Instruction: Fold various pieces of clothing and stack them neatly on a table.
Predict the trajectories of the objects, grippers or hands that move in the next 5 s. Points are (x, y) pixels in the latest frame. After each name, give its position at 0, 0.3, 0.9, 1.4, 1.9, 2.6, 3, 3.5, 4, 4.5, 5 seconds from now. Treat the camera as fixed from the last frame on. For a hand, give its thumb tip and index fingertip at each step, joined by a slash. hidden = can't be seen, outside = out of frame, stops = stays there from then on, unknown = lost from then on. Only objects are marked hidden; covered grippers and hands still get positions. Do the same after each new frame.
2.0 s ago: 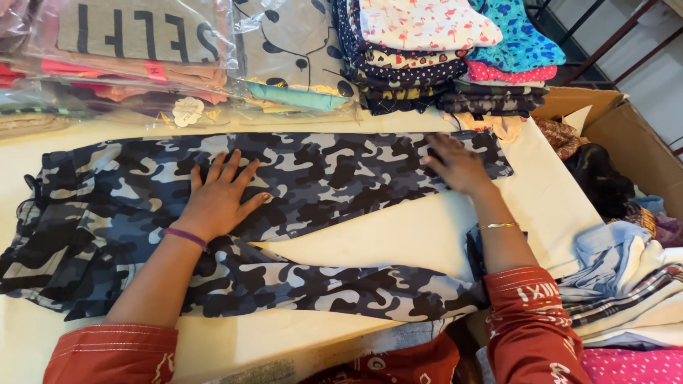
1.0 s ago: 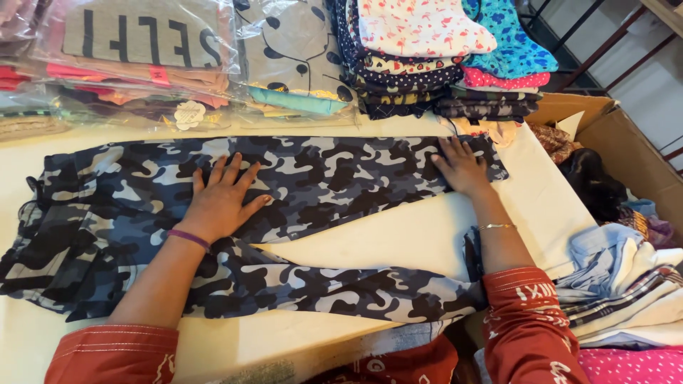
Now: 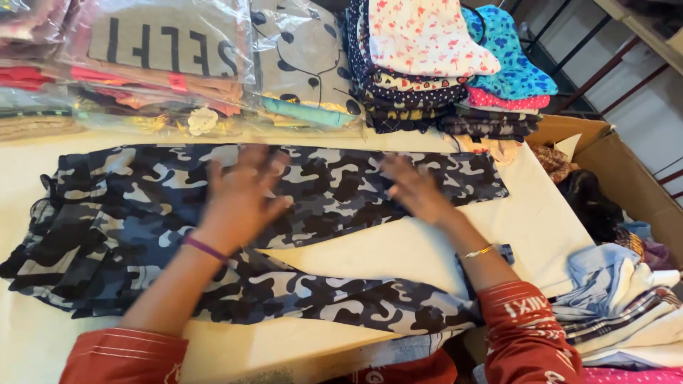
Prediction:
blue-grey camouflage pants: (251, 226) (251, 226) (251, 226) (251, 226) (251, 226) (251, 226) (251, 226) (251, 226) (251, 226) (251, 226) (281, 238)
left hand: (283, 201)/(274, 156) (293, 231)/(294, 194) (289, 219)/(290, 181) (245, 191)/(229, 155) (258, 201)/(250, 167) (271, 208)/(267, 172) (243, 182)/(223, 153) (248, 196)/(238, 163) (300, 239)/(305, 202) (261, 202)/(255, 168) (298, 270)/(302, 224)
right hand: (393, 185)/(387, 160) (401, 183)/(396, 159) (354, 231)/(339, 202) (405, 180)/(415, 155) (394, 191)/(390, 166) (391, 191)/(386, 166) (421, 174)/(423, 154) (439, 171)/(445, 151) (407, 181)/(402, 159) (410, 239)/(395, 203) (411, 300)/(407, 293)

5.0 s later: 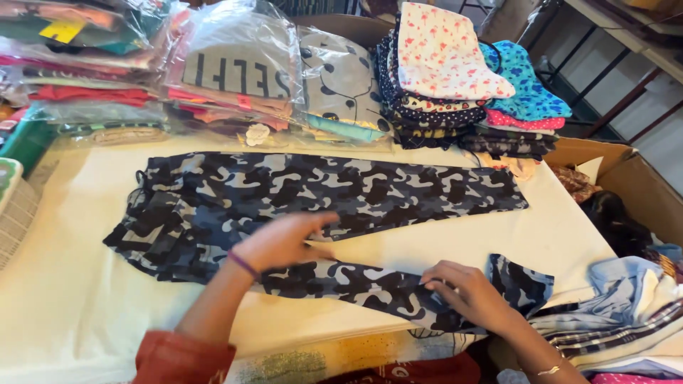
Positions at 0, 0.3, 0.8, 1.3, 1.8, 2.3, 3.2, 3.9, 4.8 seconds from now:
blue-grey camouflage pants: (315, 225) (321, 224) (320, 227) (334, 216) (333, 213) (316, 197) stops
left hand: (328, 254)/(332, 215) (291, 276)/(294, 245) (196, 268)/(207, 251) (197, 204)/(186, 167) (176, 212)/(173, 202) (168, 140)/(169, 139) (197, 166)/(197, 149) (177, 247)/(168, 226) (360, 235)/(358, 220)
right hand: (430, 289)/(426, 282) (442, 321)/(424, 276) (495, 327)/(479, 294) (490, 230)/(491, 217) (467, 252)/(469, 243) (515, 183)/(518, 178) (503, 186)/(497, 171) (523, 199)/(523, 192) (535, 190)/(523, 184)

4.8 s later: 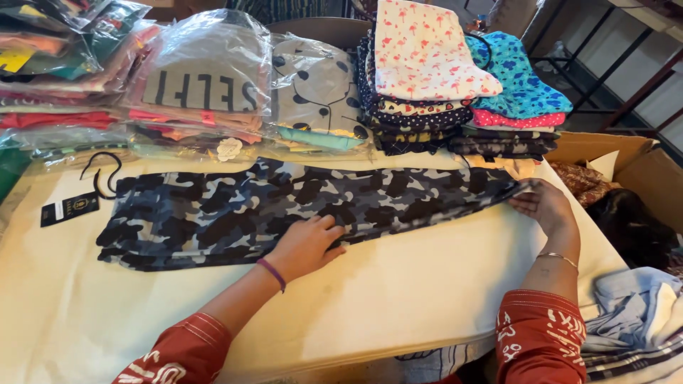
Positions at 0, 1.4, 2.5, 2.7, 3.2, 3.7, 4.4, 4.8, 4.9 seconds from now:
blue-grey camouflage pants: (299, 209) (295, 210) (366, 211) (355, 211) (310, 211) (303, 207) (320, 216) (415, 172) (443, 169)
left hand: (341, 249)/(339, 232) (288, 188)/(296, 183) (289, 196)/(286, 186) (281, 185)/(290, 186) (271, 195)/(263, 169) (252, 195)/(234, 207) (290, 186)/(286, 166) (430, 250)/(456, 223) (421, 267)/(453, 244)
right hand: (533, 188)/(520, 182) (435, 170)/(429, 142) (488, 175)/(480, 149) (440, 169)/(430, 142) (344, 185)/(340, 162) (350, 205)/(349, 177) (315, 254)/(305, 224) (368, 185)/(386, 154) (389, 162)/(414, 132)

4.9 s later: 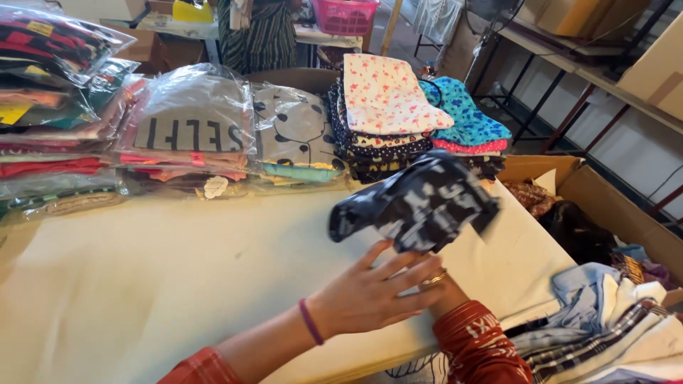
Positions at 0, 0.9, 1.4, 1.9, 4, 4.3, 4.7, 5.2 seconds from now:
blue-grey camouflage pants: (418, 205) (393, 85) (397, 90) stops
pink pants with white dots: (664, 378) hidden hidden hidden (563, 354) (372, 354) (330, 334) (201, 359)
left hand: (413, 307)/(441, 282) (319, 288)/(319, 260) (318, 288)/(318, 264) (314, 287)/(315, 265) (310, 282)/(313, 256) (305, 282)/(305, 235) (240, 246)/(238, 225) unknown
right hand: (367, 201)/(388, 172) (383, 127)/(391, 106) (407, 126)/(403, 113) (430, 162)/(445, 134) (591, 238)/(579, 236) (332, 262)/(332, 260) (360, 362)/(345, 290) outside/(417, 348)

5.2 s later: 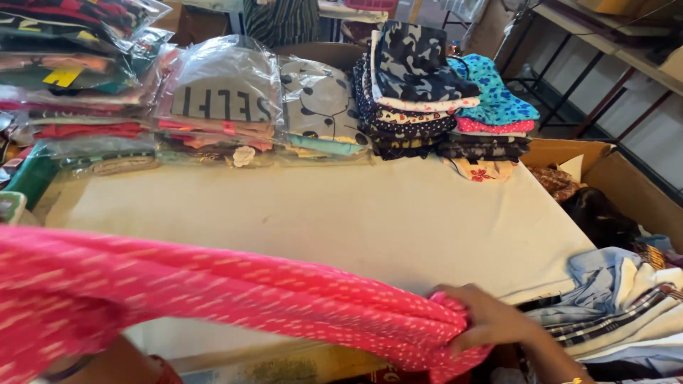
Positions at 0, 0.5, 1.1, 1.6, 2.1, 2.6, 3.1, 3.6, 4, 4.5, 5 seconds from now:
pink pants with white dots: (235, 293) (297, 281) (343, 258) (267, 267) (307, 266) (318, 248) (308, 249) (310, 247) stops
right hand: (450, 340)/(426, 300) (542, 240)/(538, 237) (415, 272)/(408, 248) (525, 245)/(521, 231) (563, 207)/(559, 206) (488, 175)/(495, 175) (493, 173)/(499, 174) (415, 189)/(410, 183) (449, 181)/(449, 169) (452, 170)/(455, 164) (400, 193)/(401, 169)

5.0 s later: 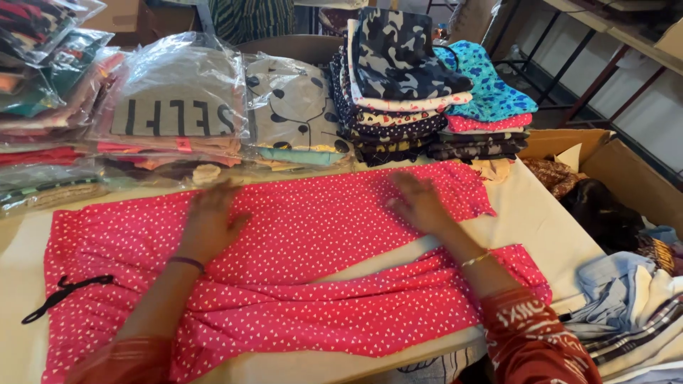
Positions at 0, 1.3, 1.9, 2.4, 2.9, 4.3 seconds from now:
left hand: (241, 212)/(231, 186) (314, 277)/(324, 244) (283, 237)/(278, 206) (251, 227)/(249, 197) (283, 241)/(283, 205) (213, 210)/(192, 181)
right hand: (390, 203)/(390, 176) (358, 256)/(341, 232) (384, 218)/(377, 202) (412, 188)/(413, 170) (376, 218)/(367, 195) (421, 182)/(430, 164)

